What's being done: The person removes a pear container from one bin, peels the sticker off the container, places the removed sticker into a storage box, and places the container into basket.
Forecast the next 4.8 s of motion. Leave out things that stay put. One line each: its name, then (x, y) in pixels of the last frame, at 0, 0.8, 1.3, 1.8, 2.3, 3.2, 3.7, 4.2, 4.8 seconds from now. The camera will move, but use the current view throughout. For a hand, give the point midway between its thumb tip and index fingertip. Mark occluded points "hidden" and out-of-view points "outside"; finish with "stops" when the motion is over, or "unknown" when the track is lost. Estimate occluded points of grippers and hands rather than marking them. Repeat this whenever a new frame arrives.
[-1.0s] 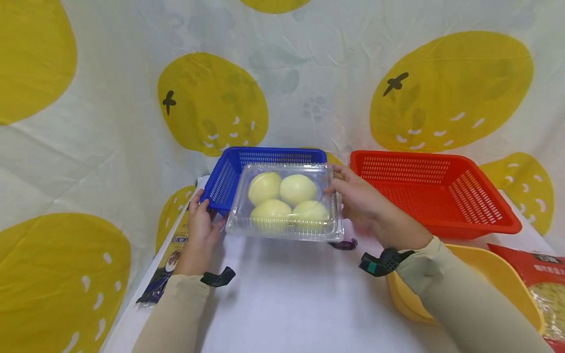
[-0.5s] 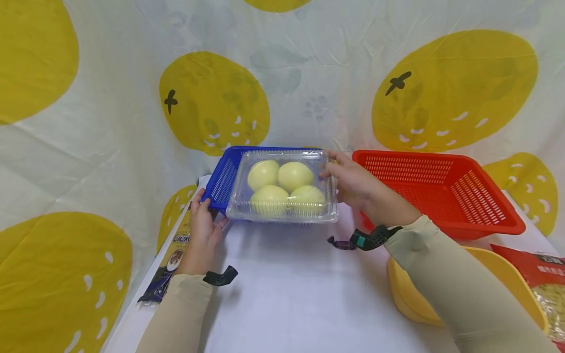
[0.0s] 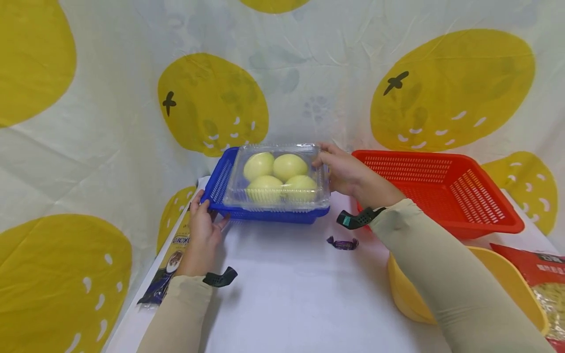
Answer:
clear plastic container of pears: (277, 177) (272, 178) (270, 183) (267, 183) (262, 179) stops
right hand: (320, 154) (309, 160) (305, 166) (302, 166) (297, 164) (296, 163) (296, 168) stops

